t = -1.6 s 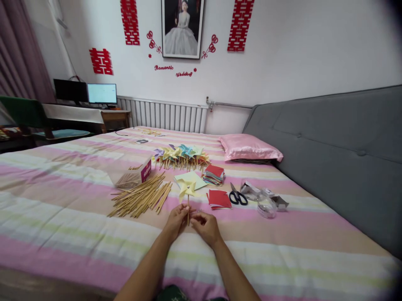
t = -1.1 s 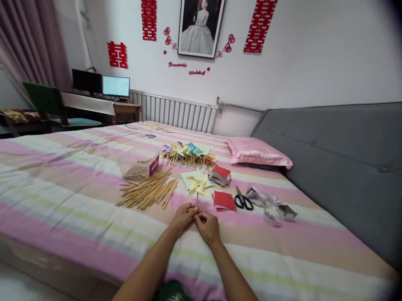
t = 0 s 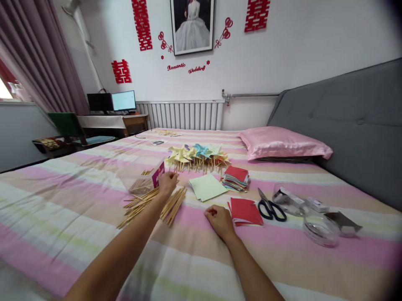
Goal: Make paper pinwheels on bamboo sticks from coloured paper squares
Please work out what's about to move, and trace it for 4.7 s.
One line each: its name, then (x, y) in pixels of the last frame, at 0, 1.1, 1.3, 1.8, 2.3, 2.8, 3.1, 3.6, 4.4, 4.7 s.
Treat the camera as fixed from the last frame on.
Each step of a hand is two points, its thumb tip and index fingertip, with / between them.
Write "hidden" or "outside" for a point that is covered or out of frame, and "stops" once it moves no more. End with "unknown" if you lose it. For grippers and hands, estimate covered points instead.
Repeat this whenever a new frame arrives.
yellow paper pinwheel on a bamboo stick: (178, 156) (187, 151) (189, 151) stops
red paper square with diagonal cuts: (246, 211) (246, 211) (246, 211) (246, 211) (246, 211) (246, 211) (246, 211) (245, 206) (255, 188) (242, 186)
left hand: (178, 175)/(179, 177) (194, 162)/(191, 163) (194, 164)/(192, 164) (194, 165)/(192, 166) (203, 156)/(204, 162) (217, 184)/(219, 191) (220, 184)/(221, 191) (224, 185)/(224, 193) (225, 186)/(225, 194) (226, 182)/(232, 186)
right hand: (207, 212)/(205, 213) (210, 212)/(206, 211) (210, 211)/(207, 210) (210, 211)/(207, 210) (217, 201)/(215, 201) (251, 198)/(251, 196) (263, 213)/(257, 201) (249, 217)/(246, 202) (262, 190)/(258, 190) (253, 185)/(250, 183)

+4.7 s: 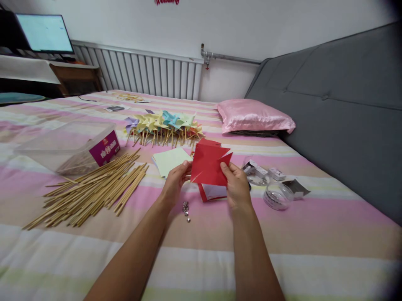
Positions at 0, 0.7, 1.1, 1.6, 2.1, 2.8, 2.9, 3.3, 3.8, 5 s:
red paper square with diagonal cuts: (210, 164) (200, 185) (200, 183) (205, 176) (203, 174) (201, 173) (201, 173) (194, 170) (193, 172) (191, 177)
left hand: (188, 161)/(198, 164) (197, 169)/(200, 178) (184, 160)/(190, 167) (201, 177)/(202, 180) (196, 172)/(196, 176) (194, 170)/(194, 171) (194, 170)/(194, 170) (185, 162)/(187, 163) (191, 168)/(192, 165) (188, 169)/(192, 168)
right hand: (221, 163)/(218, 161) (205, 170)/(204, 169) (207, 169)/(207, 169) (218, 164)/(217, 165) (211, 168)/(216, 162) (213, 166)/(216, 161) (213, 167)/(217, 161) (210, 168)/(209, 163) (209, 167)/(211, 158) (207, 181)/(200, 179)

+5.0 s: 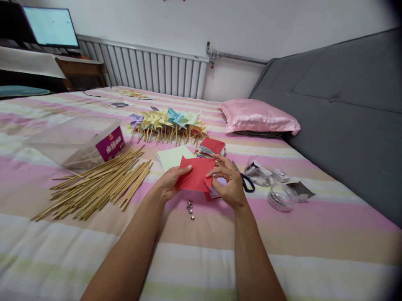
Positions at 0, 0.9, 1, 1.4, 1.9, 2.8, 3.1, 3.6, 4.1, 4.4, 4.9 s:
left hand: (194, 167)/(197, 166) (197, 169)/(198, 171) (198, 169)/(200, 172) (200, 170)/(201, 172) (202, 174)/(204, 176) (200, 172)/(200, 168) (202, 172)/(202, 166) (203, 176)/(204, 170) (203, 175)/(201, 170) stops
right hand: (213, 179)/(206, 177) (204, 182)/(202, 182) (204, 181)/(203, 183) (204, 179)/(204, 182) (205, 179)/(206, 183) (207, 173)/(213, 158) (205, 174)/(205, 169) (208, 172)/(208, 167) (205, 175)/(206, 170) (207, 172)/(207, 169) (209, 171)/(208, 167)

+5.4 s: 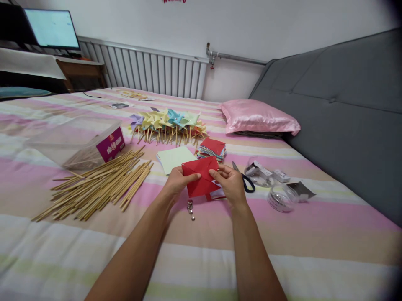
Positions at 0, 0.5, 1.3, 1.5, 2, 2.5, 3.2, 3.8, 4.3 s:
red paper square with diagonal cuts: (201, 176) (188, 168) (192, 167) (192, 167) (195, 165) (197, 165) (194, 165) (199, 166) (204, 178)
left hand: (203, 175)/(201, 169) (191, 167)/(187, 164) (194, 166)/(191, 163) (195, 166)/(191, 163) (198, 166)/(194, 164) (201, 168)/(197, 165) (196, 165)/(193, 162) (200, 167)/(197, 163) (202, 171)/(198, 179)
right hand: (210, 170)/(211, 164) (205, 177)/(201, 173) (197, 177)/(196, 177) (198, 172)/(198, 176) (200, 169)/(201, 175) (201, 168)/(203, 176) (198, 170)/(208, 165) (202, 167)/(203, 171) (209, 176)/(210, 178)

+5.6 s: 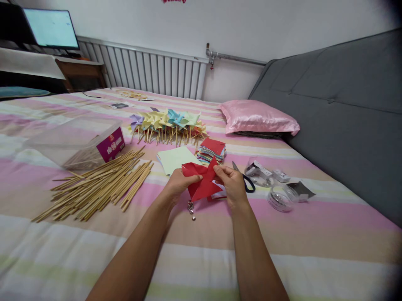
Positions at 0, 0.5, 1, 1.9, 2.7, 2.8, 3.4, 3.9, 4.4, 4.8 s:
red paper square with diagonal cuts: (203, 179) (190, 167) (193, 167) (197, 167) (199, 166) (199, 166) (197, 166) (201, 168) (207, 176) (204, 183)
left hand: (205, 177)/(204, 171) (191, 166)/(188, 164) (194, 166)/(191, 165) (199, 167)/(196, 166) (201, 169)/(199, 166) (202, 169)/(199, 166) (198, 166)/(197, 164) (201, 168)/(200, 166) (202, 169)/(204, 174) (205, 181)/(200, 183)
right hand: (214, 166)/(211, 167) (205, 178)/(201, 170) (198, 180)/(195, 177) (202, 169)/(202, 172) (204, 168)/(205, 173) (204, 168)/(205, 173) (200, 169)/(209, 166) (203, 167)/(204, 172) (212, 172)/(218, 178) (205, 179)/(213, 184)

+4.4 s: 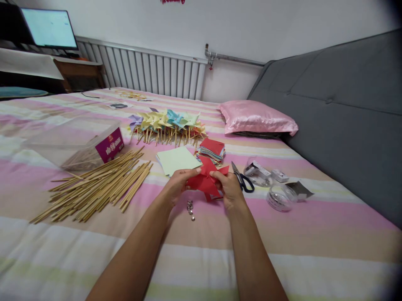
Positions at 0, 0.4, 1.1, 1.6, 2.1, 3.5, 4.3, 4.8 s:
red paper square with diagonal cuts: (206, 176) (204, 183) (201, 179) (192, 169) (193, 168) (199, 166) (184, 163) (188, 165)
left hand: (201, 170)/(204, 174) (205, 181)/(199, 184) (203, 177)/(197, 177) (192, 169)/(189, 170) (190, 168)/(188, 167) (201, 169)/(198, 171) (184, 164)/(182, 165) (189, 166)/(186, 167)
right hand: (211, 172)/(217, 178) (204, 180)/(212, 184) (208, 170)/(208, 172) (216, 167)/(214, 163) (196, 183)/(191, 178) (201, 170)/(202, 174) (202, 174)/(203, 175) (187, 212)/(185, 211)

